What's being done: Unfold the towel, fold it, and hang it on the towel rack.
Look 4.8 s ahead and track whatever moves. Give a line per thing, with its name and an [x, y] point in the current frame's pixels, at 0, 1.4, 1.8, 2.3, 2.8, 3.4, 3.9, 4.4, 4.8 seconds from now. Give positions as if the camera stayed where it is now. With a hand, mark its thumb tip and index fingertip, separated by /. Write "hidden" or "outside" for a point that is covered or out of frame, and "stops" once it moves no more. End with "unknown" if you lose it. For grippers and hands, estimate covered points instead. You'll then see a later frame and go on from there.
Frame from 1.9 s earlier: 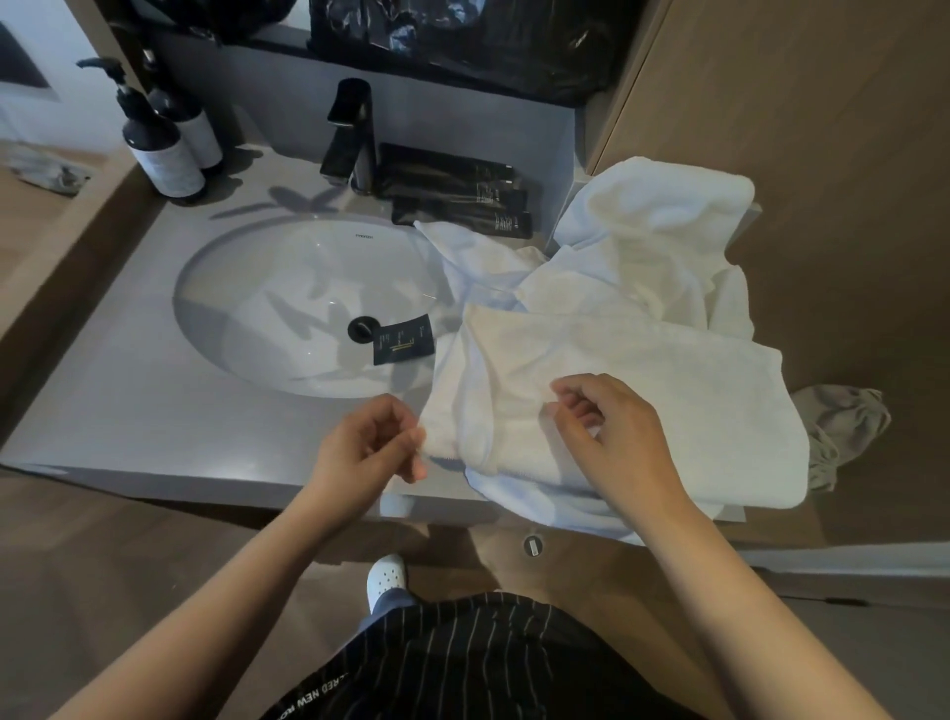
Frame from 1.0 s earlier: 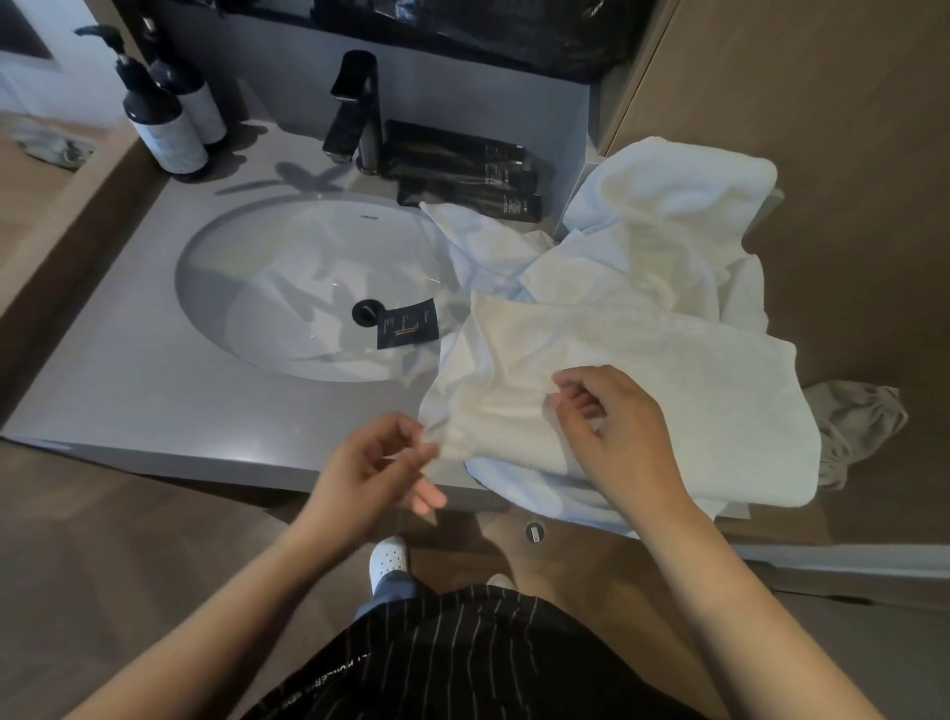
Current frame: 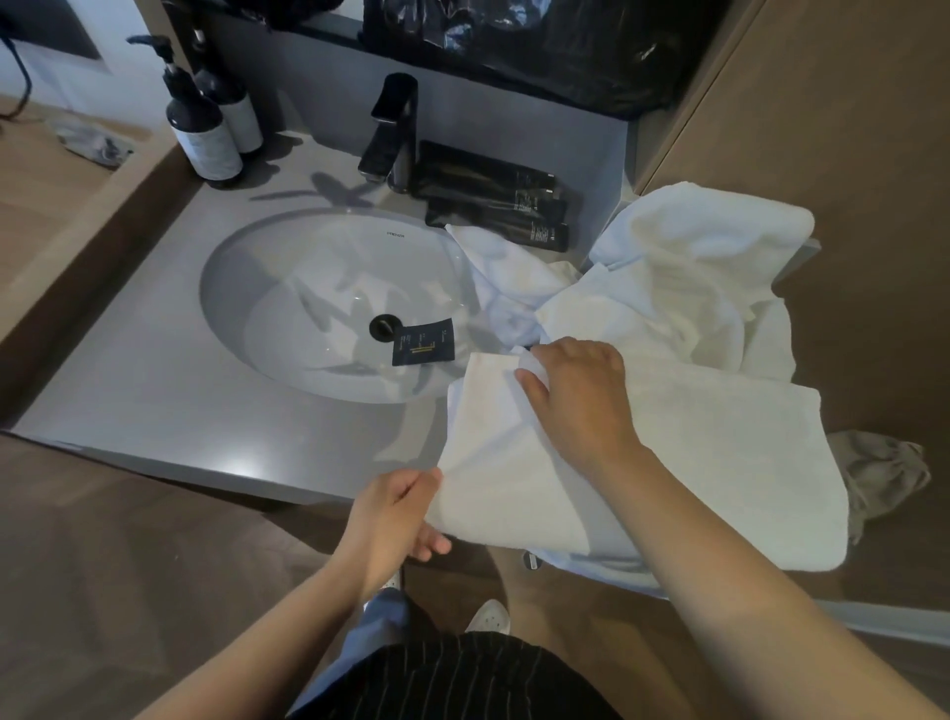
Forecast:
white hand towel: [638, 460] [630, 456] [627, 447] [631, 409] [745, 377] outside outside outside outside
left hand: [435, 470]/[437, 501] [467, 377]/[463, 371] [500, 374]/[499, 389] [494, 372]/[447, 390] [593, 227]/[584, 246] outside outside unknown
right hand: [524, 363]/[535, 351] [501, 355]/[509, 370] [531, 326]/[536, 341] [620, 251]/[621, 265] [807, 130]/[800, 109] unknown

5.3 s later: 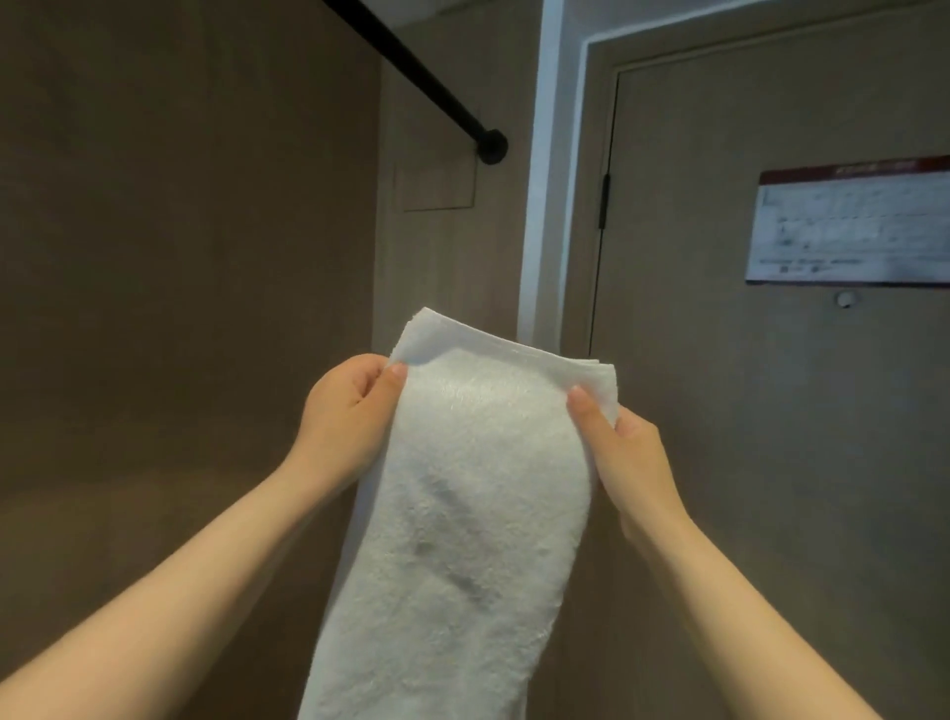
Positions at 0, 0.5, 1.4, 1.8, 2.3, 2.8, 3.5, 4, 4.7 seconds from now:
white hand towel: [460, 557] [550, 453] [473, 314] [464, 303] [473, 269] [468, 226] [431, 212] [440, 206] [446, 209]
left hand: [394, 358]/[390, 393] [501, 327]/[488, 358] [434, 221]/[435, 236] [448, 199]/[434, 216] [475, 187]/[471, 165] [482, 116]/[480, 84] [456, 86]/[436, 56] [447, 118]/[428, 137] [452, 111]/[443, 128]
right hand: [574, 388]/[557, 426] [624, 338]/[621, 373] [504, 228]/[496, 242] [494, 214]/[485, 226] [491, 207]/[510, 169] [503, 149]/[522, 111] [473, 114]/[464, 114] [474, 114]/[463, 117] [493, 168]/[474, 174]

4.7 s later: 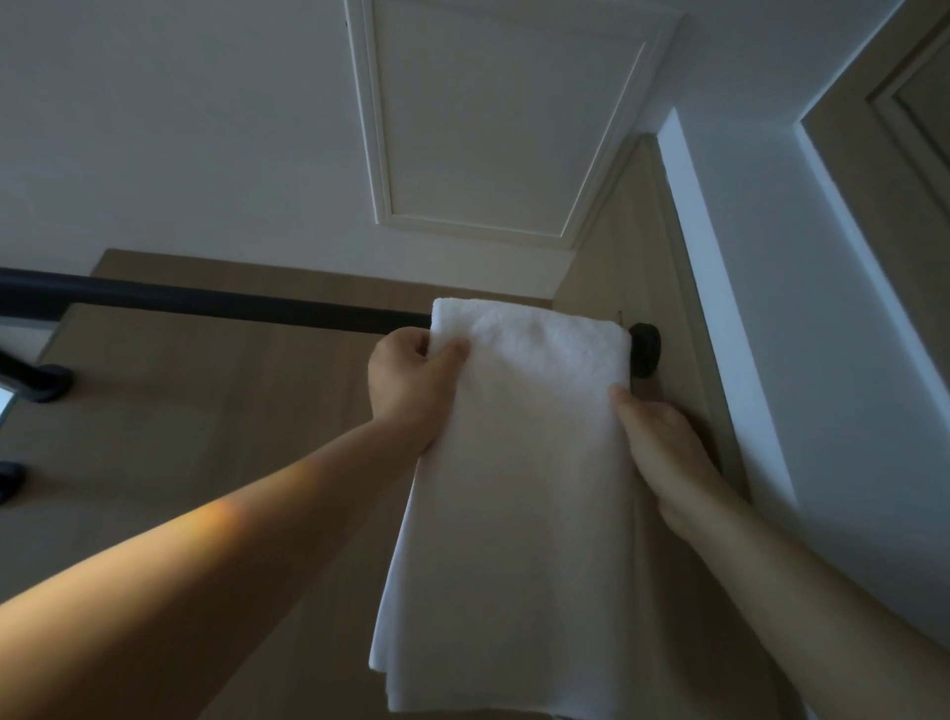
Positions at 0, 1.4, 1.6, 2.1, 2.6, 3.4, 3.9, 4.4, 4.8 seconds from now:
white hand towel: [520, 482] [525, 427] [531, 422] [527, 422] [521, 390] [528, 398] [532, 398] [531, 400] [522, 398]
left hand: [456, 340]/[442, 368] [455, 288]/[420, 311] [463, 324]/[420, 319] [454, 349]/[448, 371] [461, 279]/[424, 302] [472, 371]/[447, 391] [469, 406]/[467, 427] [467, 417]/[468, 441] [458, 399]/[459, 437]
right hand: [611, 384]/[607, 404] [589, 315]/[592, 344] [605, 322]/[632, 321] [600, 372]/[595, 390] [594, 302]/[621, 317] [598, 412]/[595, 429] [605, 428]/[593, 434] [603, 431]/[594, 446] [597, 432]/[572, 433]

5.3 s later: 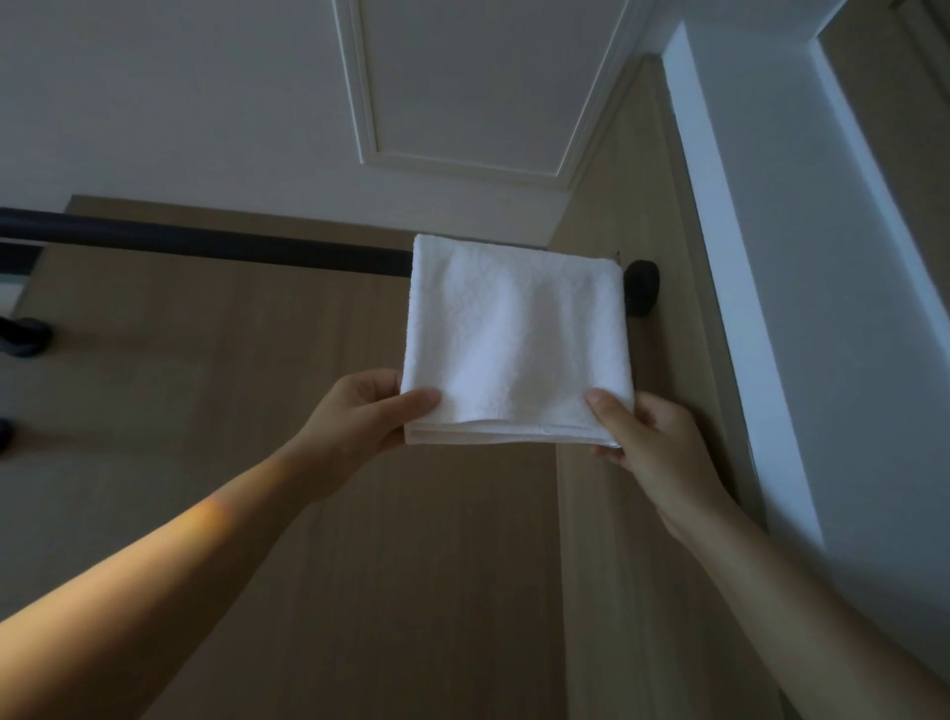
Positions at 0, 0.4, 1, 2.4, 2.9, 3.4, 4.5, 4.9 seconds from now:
white hand towel: [517, 341] [514, 342] [514, 346] [536, 348] [533, 345] hidden hidden hidden
left hand: [437, 398]/[433, 408] [480, 316]/[453, 355] [505, 368]/[448, 324] [520, 406]/[495, 361] [486, 530]/[464, 496] outside unknown
right hand: [589, 394]/[587, 404] [582, 403]/[614, 378] [553, 323]/[575, 262] [520, 325]/[553, 256] [562, 503]/[552, 474] outside unknown

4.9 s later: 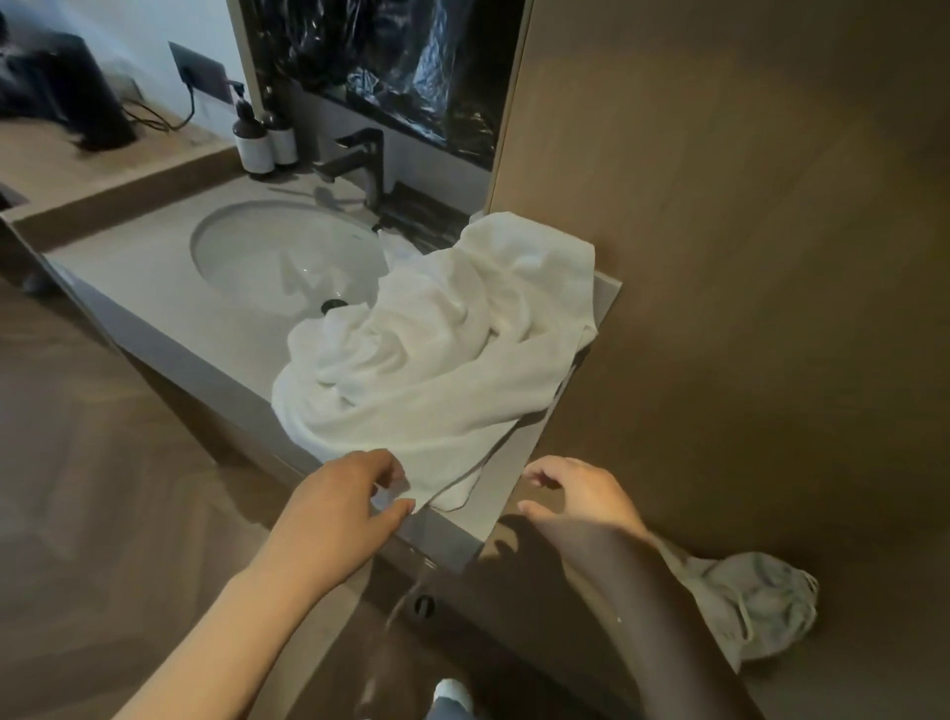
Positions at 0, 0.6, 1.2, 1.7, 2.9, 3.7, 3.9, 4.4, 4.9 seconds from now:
white hand towel: [416, 304] [416, 304] [416, 304] [416, 304] [402, 282] [395, 229] [388, 215] [454, 77] [410, 288]
left hand: [414, 496]/[405, 481] [358, 321]/[354, 310] [396, 280]/[402, 261] [381, 312]/[409, 294] [367, 266]/[375, 249] [389, 143]/[424, 116] [425, 128]/[433, 138] outside [420, 179]/[417, 189]
right hand: [514, 503]/[514, 471] [457, 320]/[460, 307] [450, 310]/[460, 306] [380, 327]/[405, 336] [455, 217]/[426, 230] [489, 42]/[444, 59] [480, 16]/[453, 43] outside [525, 216]/[513, 247]

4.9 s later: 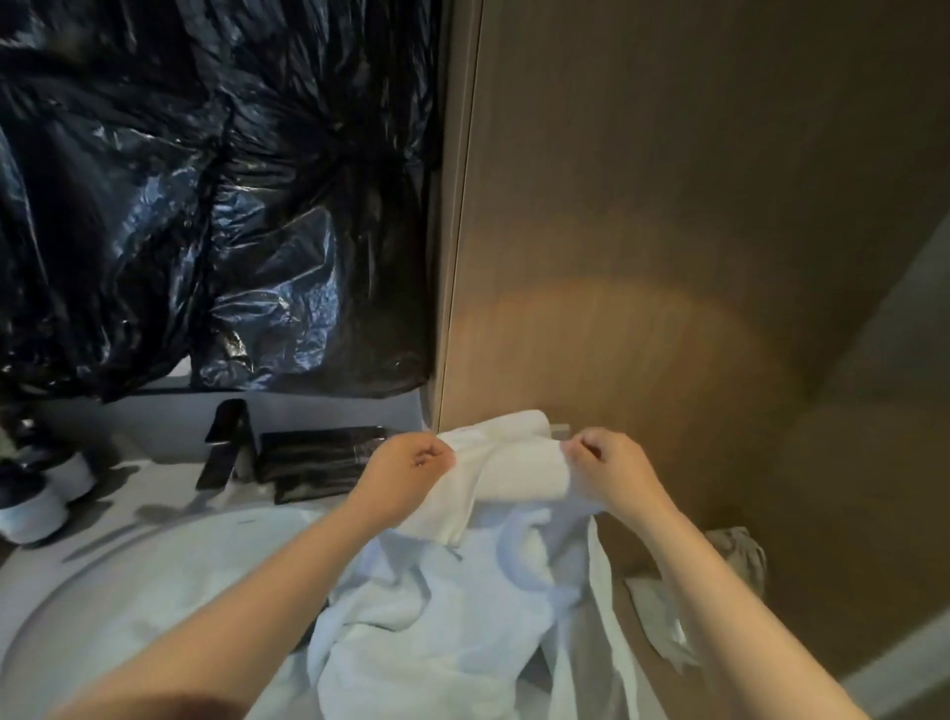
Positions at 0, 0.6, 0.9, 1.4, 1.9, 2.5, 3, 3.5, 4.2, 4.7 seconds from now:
white hand towel: [475, 557] [473, 591] [471, 584] [459, 572] [513, 430] [543, 361] [522, 354] [534, 353] [508, 346] [487, 363]
left hand: [447, 456]/[454, 468] [471, 627]/[447, 583] [441, 587]/[432, 588] [379, 431]/[384, 448] [374, 238]/[381, 248] [343, 130]/[351, 145] [516, 94]/[497, 36] [583, 123]/[586, 143] [496, 12]/[494, 36] [515, 34]/[507, 67]
right hand: [567, 441]/[572, 470] [556, 521]/[561, 546] [558, 508]/[555, 521] [616, 466]/[618, 450] [654, 227]/[636, 242] [645, 130]/[665, 168] [579, 64]/[589, 118] [601, 36]/[594, 87] [650, 199]/[647, 202] [560, 184]/[573, 181]

